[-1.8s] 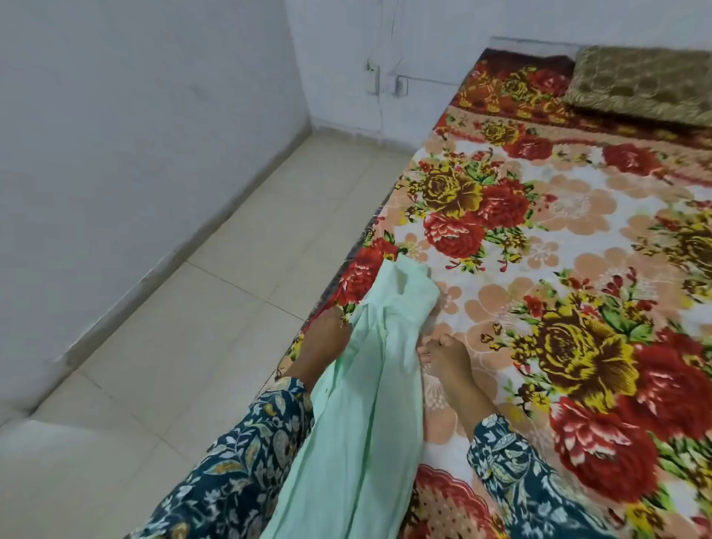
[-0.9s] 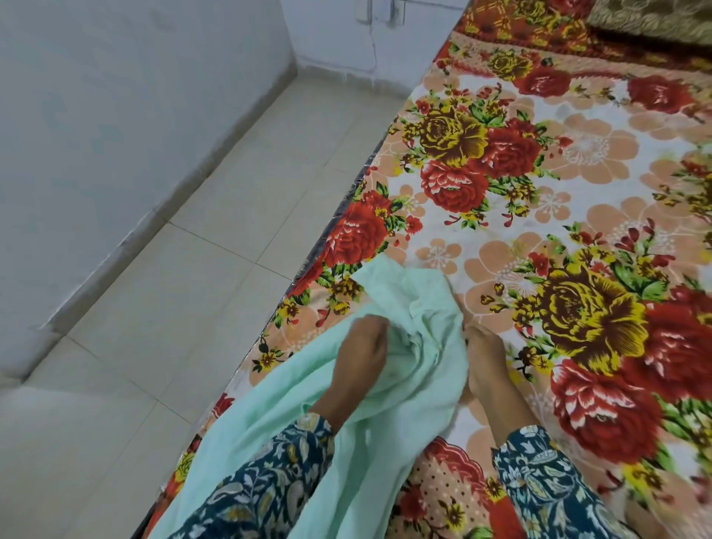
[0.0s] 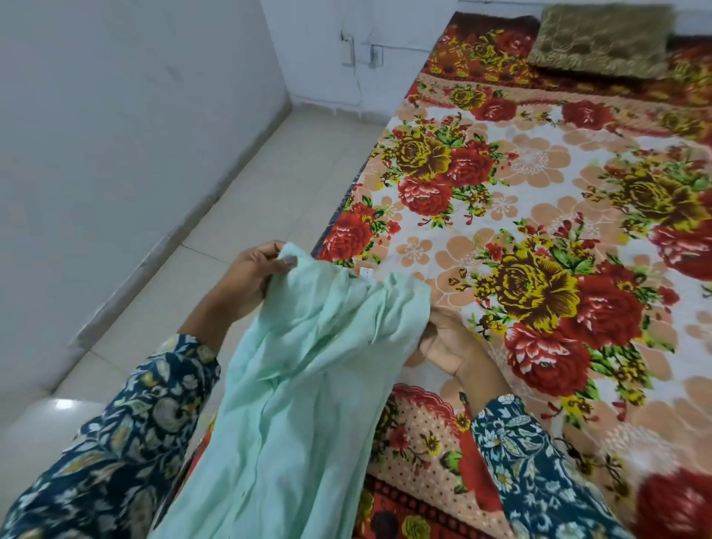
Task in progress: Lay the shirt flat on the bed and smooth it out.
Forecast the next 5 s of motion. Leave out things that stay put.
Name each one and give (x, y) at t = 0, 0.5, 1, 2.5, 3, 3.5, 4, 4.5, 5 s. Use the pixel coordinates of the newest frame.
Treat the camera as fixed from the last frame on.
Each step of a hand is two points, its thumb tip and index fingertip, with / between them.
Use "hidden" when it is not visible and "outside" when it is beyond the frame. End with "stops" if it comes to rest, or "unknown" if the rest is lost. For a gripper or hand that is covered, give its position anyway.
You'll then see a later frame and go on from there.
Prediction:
mint green button-up shirt: (311, 400) outside hidden hidden hidden outside (611, 428) (542, 387) (553, 433)
left hand: (299, 263)/(298, 262) (125, 267)/(107, 285) unknown
right hand: (411, 309)/(398, 303) (486, 279)/(418, 303) unknown

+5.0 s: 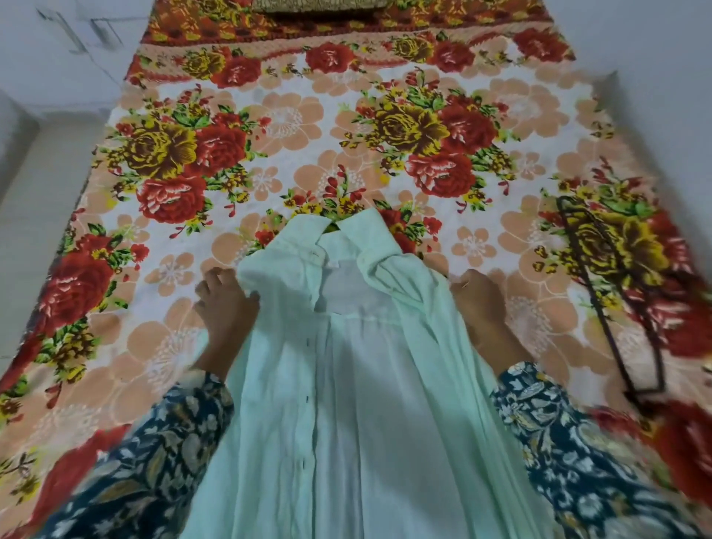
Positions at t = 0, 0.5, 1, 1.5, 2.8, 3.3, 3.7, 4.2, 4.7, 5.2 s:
mint green button-up shirt: (356, 422) (383, 444) (383, 456) outside outside outside outside outside outside outside
left hand: (255, 295)/(231, 278) (429, 313)/(431, 297) (401, 293)/(410, 291) (419, 450)/(404, 456) outside outside outside outside outside outside
right hand: (458, 284)/(457, 290) (527, 327)/(529, 321) (467, 400)/(478, 412) outside outside outside outside outside outside outside

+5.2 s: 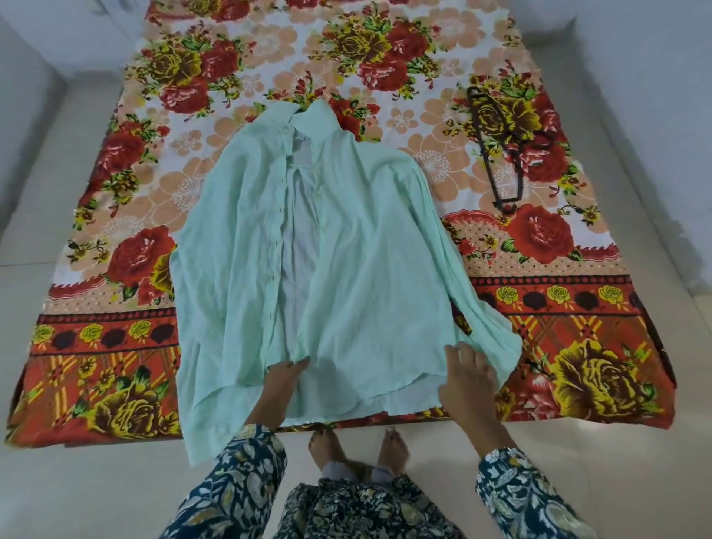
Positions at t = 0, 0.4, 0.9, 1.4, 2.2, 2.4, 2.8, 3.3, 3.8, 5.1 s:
mint green button-up shirt: (323, 272) (321, 272) (318, 274) (308, 274) (292, 270) (288, 271) (280, 275) (285, 267) (294, 276) (290, 271)
left hand: (308, 359)/(304, 371) (273, 309)/(273, 311) (276, 370)/(276, 374) (241, 406)/(228, 380) (191, 390)/(184, 400) (165, 389)/(159, 400) (99, 385)/(85, 370) (171, 364)/(174, 364) (125, 399)/(122, 397) (184, 412)/(193, 397)
right hand: (450, 407)/(450, 368) (485, 309)/(478, 298) (488, 373)/(472, 364) (394, 369)/(394, 377) (286, 324)/(291, 322) (294, 325)/(295, 320) (287, 351)/(289, 342) (289, 327)/(289, 309) (317, 412)/(308, 403) (288, 357)/(295, 366)

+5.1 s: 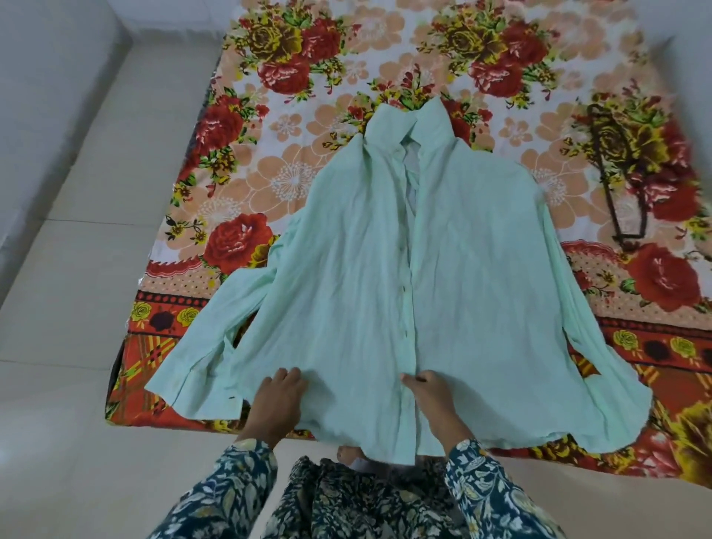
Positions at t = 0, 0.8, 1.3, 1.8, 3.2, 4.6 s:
mint green button-up shirt: (406, 283) (404, 237) (401, 202) (394, 194) (418, 215) (445, 202)
left hand: (289, 416)/(297, 401) (291, 206)/(300, 210) (318, 166)/(317, 169) (312, 142)/(312, 152) (430, 150)/(416, 153) (572, 156)/(577, 159)
right hand: (400, 374)/(406, 384) (394, 196)/(396, 199) (397, 144)/(413, 149) (399, 138)/(403, 132) (494, 158)/(493, 158) (642, 196)/(632, 197)

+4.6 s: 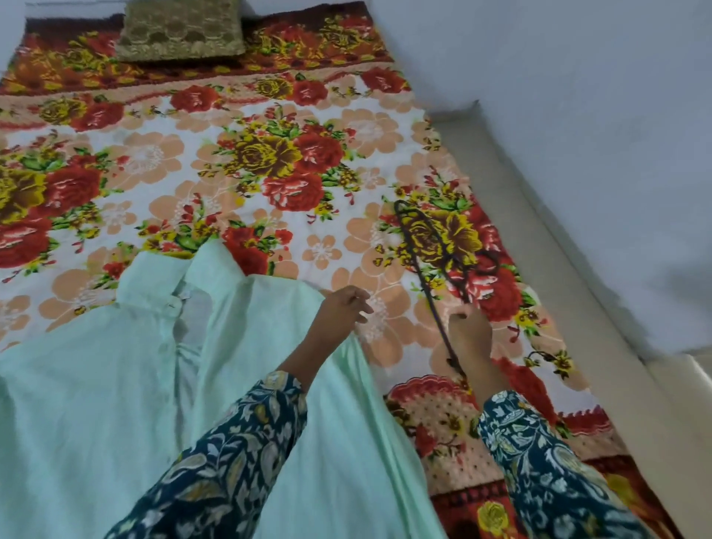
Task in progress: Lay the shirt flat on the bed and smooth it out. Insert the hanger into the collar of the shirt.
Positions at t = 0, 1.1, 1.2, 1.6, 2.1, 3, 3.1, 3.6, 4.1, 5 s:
mint green button-up shirt: (189, 428) (185, 464) (181, 471) (150, 464) (129, 427) (149, 405) (152, 406) (154, 391) (168, 397) (169, 422)
black plastic hanger: (443, 278) (308, 290) (283, 303) (275, 319) (191, 307) (164, 292) (164, 292) (204, 292) (187, 290) (189, 290)
left hand: (360, 299)/(367, 300) (199, 323)/(208, 321) (176, 336)/(168, 332) (90, 315)/(105, 311) (151, 309)/(146, 316) (150, 273)/(161, 269) (149, 273)/(160, 269) (183, 276)/(191, 276) (150, 287)/(160, 271) (171, 330)/(152, 325)
right hand: (456, 317)/(451, 316) (361, 313)/(353, 305) (336, 320)/(329, 314) (324, 328)/(317, 322) (214, 285)/(205, 287) (199, 306)/(206, 302) (197, 311)/(211, 302) (242, 251)/(254, 268) (268, 268)/(268, 266) (218, 302)/(245, 297)

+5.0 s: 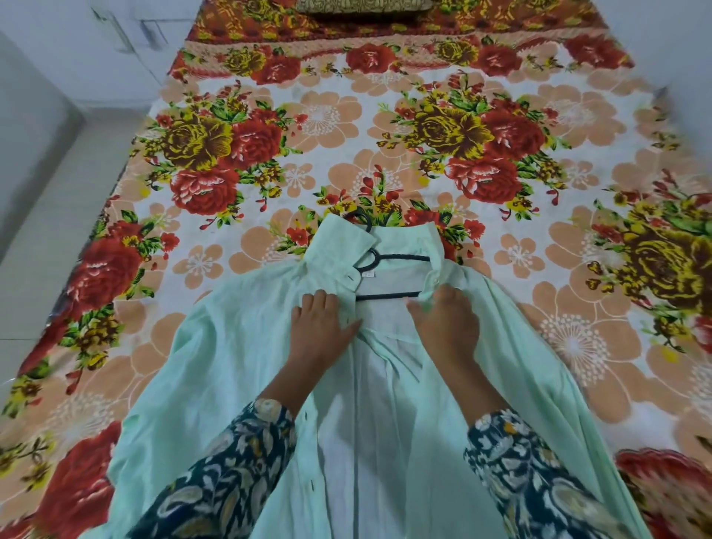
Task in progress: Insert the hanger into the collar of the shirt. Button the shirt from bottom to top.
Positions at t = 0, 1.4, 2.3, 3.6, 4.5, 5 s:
mint green button-up shirt: (373, 428) (353, 516) outside outside outside outside
left hand: (356, 316)/(332, 304) outside outside outside outside outside
right hand: (413, 297)/(438, 296) outside outside outside outside outside

